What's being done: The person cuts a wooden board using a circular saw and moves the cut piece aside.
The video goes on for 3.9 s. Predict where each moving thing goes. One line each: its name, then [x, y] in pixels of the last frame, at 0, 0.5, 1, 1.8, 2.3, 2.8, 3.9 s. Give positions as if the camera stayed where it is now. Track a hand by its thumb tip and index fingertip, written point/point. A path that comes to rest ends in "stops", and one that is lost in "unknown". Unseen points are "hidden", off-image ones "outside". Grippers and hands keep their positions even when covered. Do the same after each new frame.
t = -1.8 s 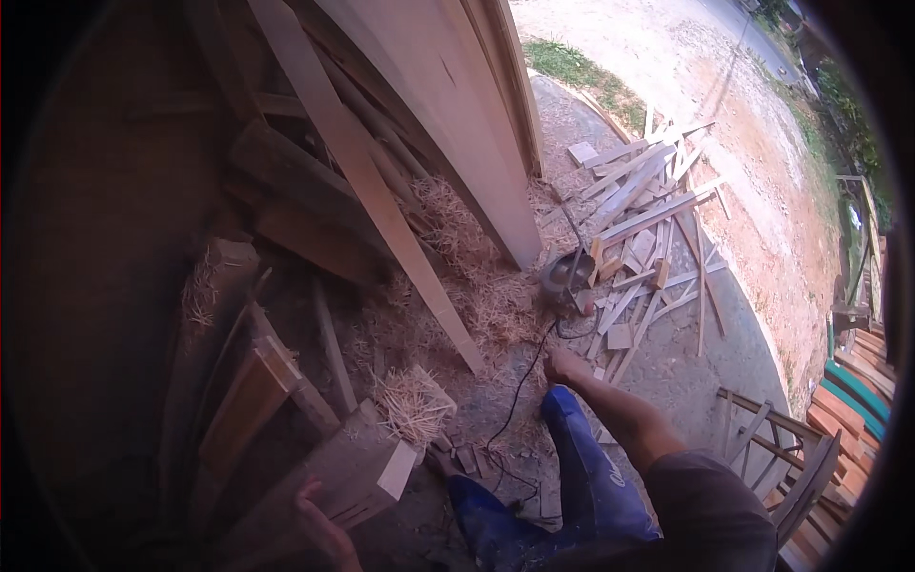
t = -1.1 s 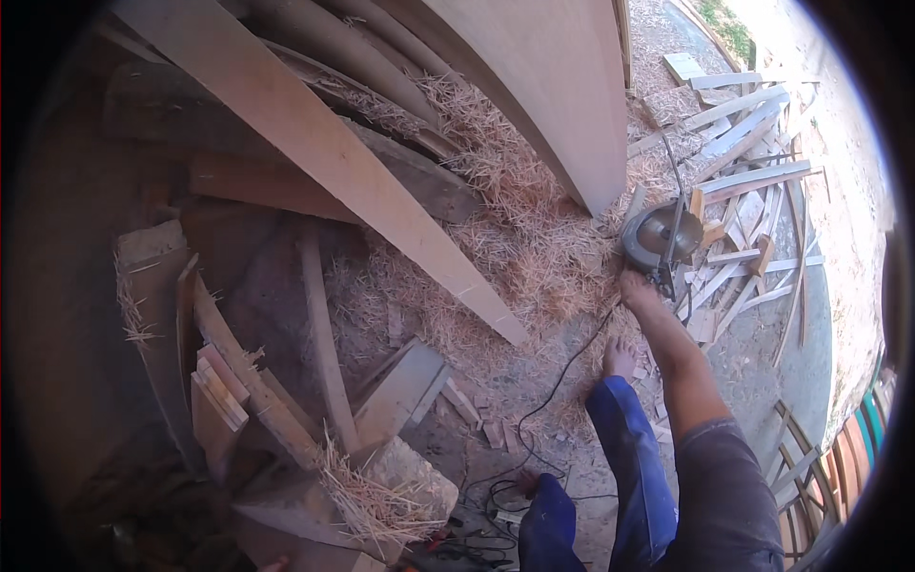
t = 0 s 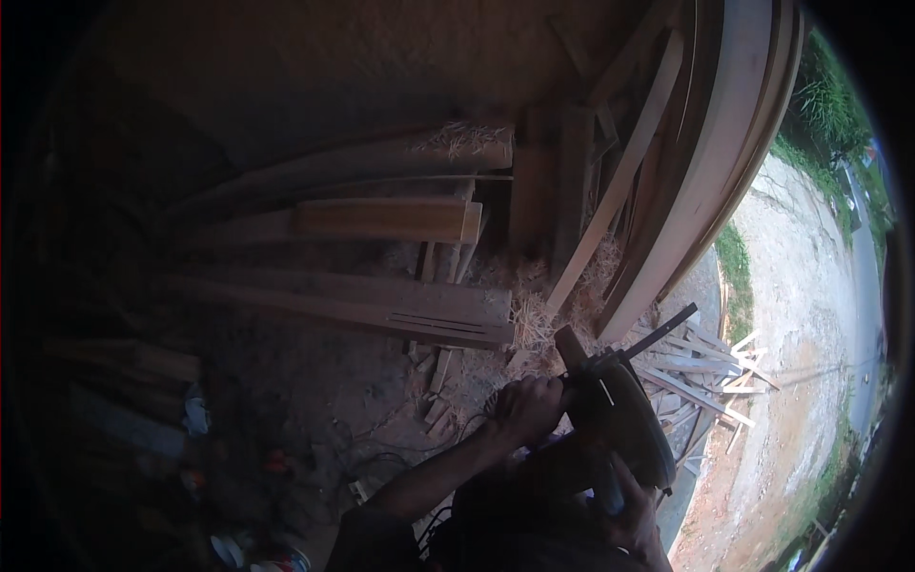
circular saw: [608, 426] [586, 398] [528, 392] [510, 382] [504, 381] [498, 383] [491, 380]
left hand: [569, 399]/[552, 393] [529, 378]/[514, 383] [459, 395]/[467, 406] [449, 411]/[432, 402] [438, 407]/[431, 397] [434, 407]/[429, 402] [421, 393]/[408, 393]
right hand: [582, 510]/[612, 450] [555, 510]/[564, 451] [544, 488]/[521, 418] [528, 457]/[477, 400] [520, 455]/[464, 400] [514, 459]/[462, 400] [504, 444]/[452, 385]

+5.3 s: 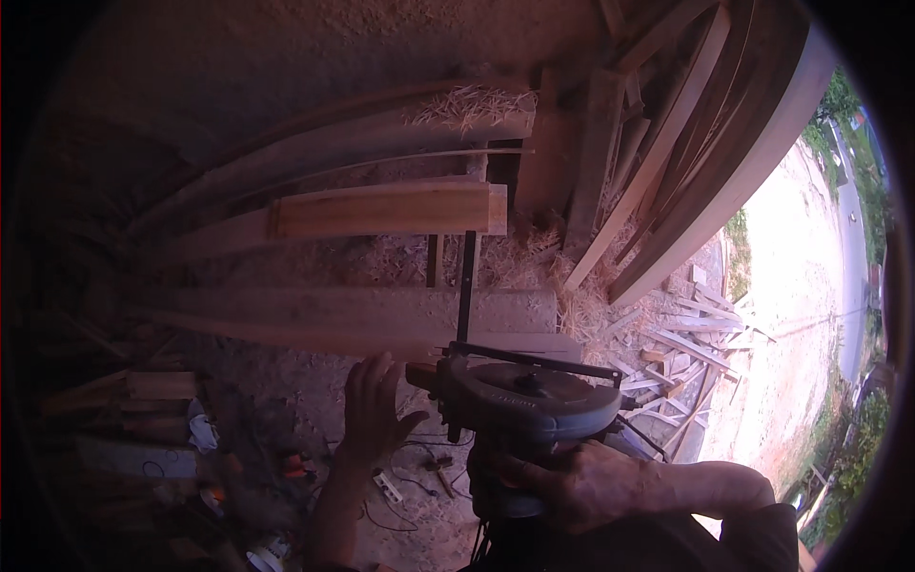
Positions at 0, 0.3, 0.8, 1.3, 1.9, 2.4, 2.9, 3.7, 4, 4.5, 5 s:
circular saw: [526, 418] [521, 403] [514, 393] [510, 395] [511, 402] [512, 398] [514, 392] stops
left hand: [433, 416]/[402, 367] [436, 390]/[421, 331] [429, 383]/[423, 340] [427, 378]/[428, 349] [424, 371]/[427, 348] [425, 371]/[424, 349] [427, 373]/[425, 347] [426, 375]/[425, 350] [428, 376]/[427, 350] [427, 380]/[417, 341] [427, 383]/[416, 344]
right hand: [539, 511]/[493, 450] [523, 505]/[486, 439] [510, 496]/[478, 447] [489, 495]/[459, 440] [504, 503]/[475, 456] [508, 500]/[473, 450] [506, 486]/[479, 442] [508, 487]/[479, 440] [513, 488]/[483, 443] stops

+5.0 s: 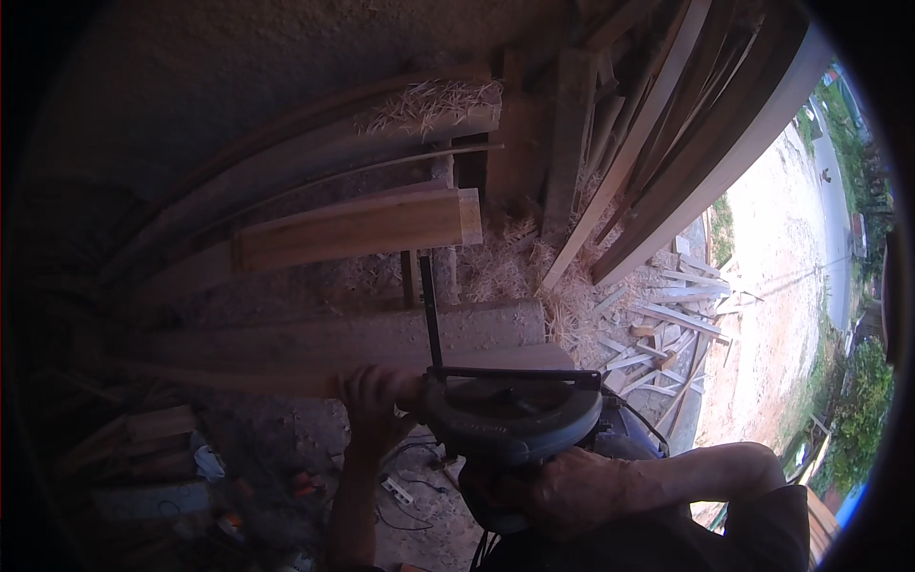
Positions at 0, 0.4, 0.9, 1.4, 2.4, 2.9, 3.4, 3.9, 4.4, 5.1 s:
circular saw: [513, 425] [513, 423] [513, 424] [511, 422] [506, 421] [505, 419] [503, 417] [501, 418] stops
left hand: [419, 410]/[401, 376] [416, 410]/[400, 375] [414, 411]/[398, 376] [412, 412]/[399, 376] [410, 409]/[391, 373] [410, 409]/[387, 373] [405, 411]/[388, 376] [401, 413]/[387, 380] [397, 410]/[388, 380] [395, 414]/[380, 375]
right hand: [525, 520]/[483, 481] [527, 518]/[485, 481] [528, 513]/[484, 476] [534, 513]/[487, 477] [540, 514]/[481, 475] [537, 509]/[483, 472] [529, 503]/[473, 466] [531, 505]/[477, 472] [537, 502]/[476, 469] [520, 495]/[466, 462]

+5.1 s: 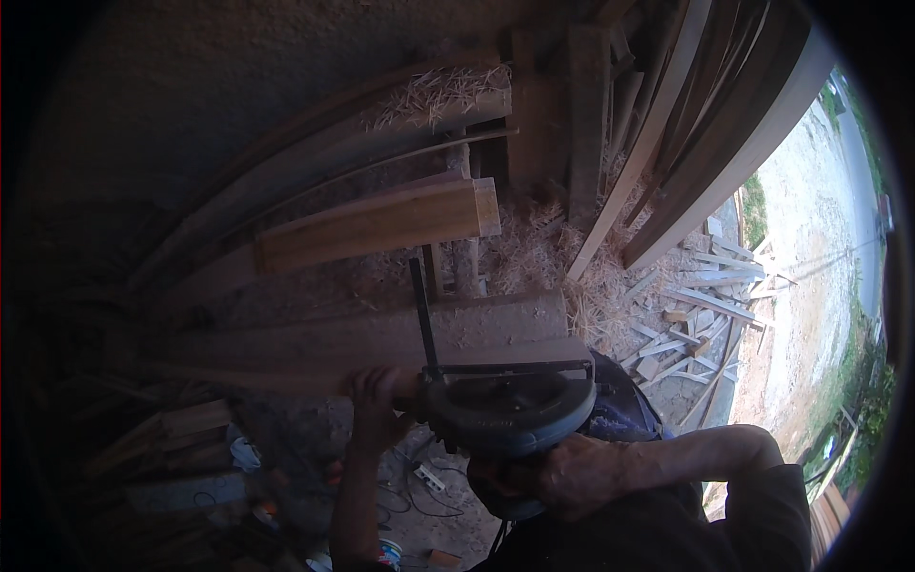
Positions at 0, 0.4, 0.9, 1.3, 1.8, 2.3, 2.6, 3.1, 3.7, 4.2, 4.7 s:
left hand: [417, 409]/[400, 372] [414, 411]/[399, 374] [413, 413]/[397, 375] [414, 410]/[393, 373] [409, 412]/[393, 373] [408, 411]/[393, 376] [409, 412]/[393, 377] [405, 414]/[392, 377] [401, 415]/[392, 377] stops
right hand: [532, 498]/[476, 465] [539, 498]/[482, 464] [537, 497]/[479, 464] [543, 497]/[485, 463] stops

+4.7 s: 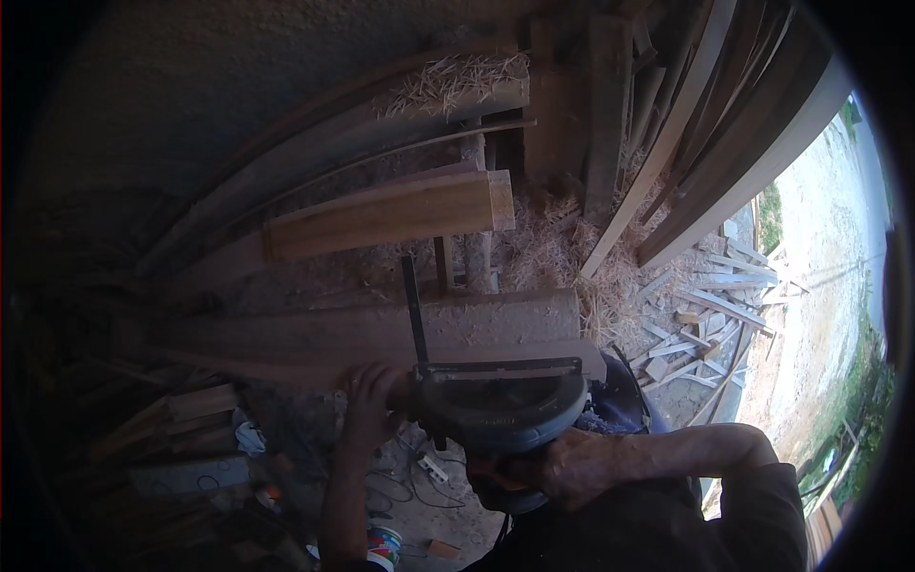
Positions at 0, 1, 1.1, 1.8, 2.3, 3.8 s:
left hand: [401, 412]/[397, 371] [400, 411]/[395, 372] [399, 411]/[395, 372] [400, 407]/[392, 369] [406, 405]/[400, 370] [424, 393]/[400, 343]
right hand: [544, 491]/[494, 468] [547, 490]/[500, 465] [548, 491]/[501, 466] [546, 489]/[477, 459] [541, 496]/[483, 457] [543, 476]/[504, 436]

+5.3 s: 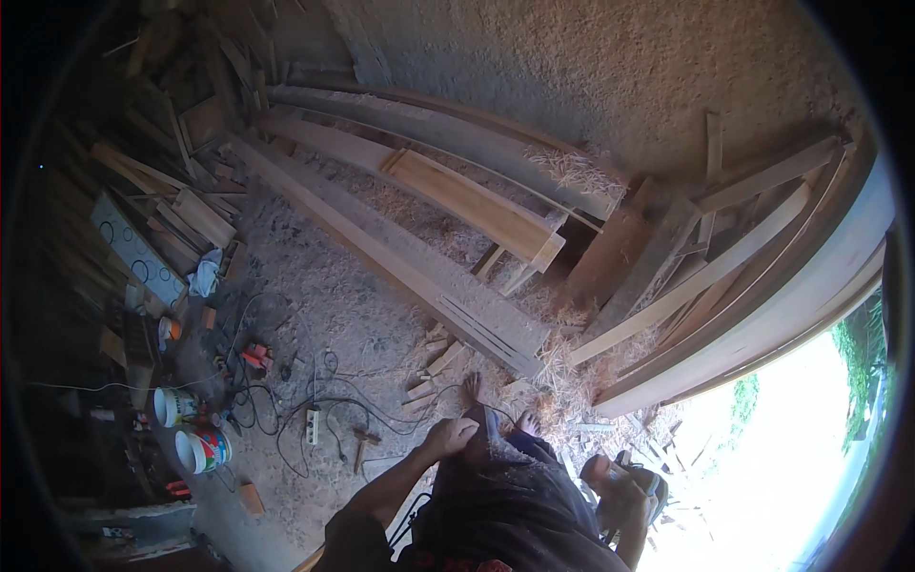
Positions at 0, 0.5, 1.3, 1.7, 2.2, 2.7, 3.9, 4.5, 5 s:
circular saw: [629, 486] [588, 506] [518, 520] [532, 506] [541, 490] [557, 501] [556, 503] [554, 510] [555, 498]
short yellowish wooden board with tenon ends: [476, 206] [476, 206] [473, 216] [437, 173] [308, 217] [296, 236] [317, 241] [325, 259] [321, 259]
left hand: [475, 428]/[476, 423] [413, 220]/[414, 224] [463, 198]/[479, 205] [428, 160]/[448, 155] [314, 207]/[345, 199] [335, 253]/[369, 232] [347, 245]/[375, 236] [346, 253]/[364, 248] [345, 247]/[365, 244]
right hand: [630, 486]/[633, 479] [594, 507]/[593, 506] [523, 524]/[524, 522] [539, 512]/[538, 510] [549, 495]/[549, 493] [557, 503]/[558, 501] [554, 509]/[554, 507] [543, 511]/[554, 511] [546, 502]/[556, 502]

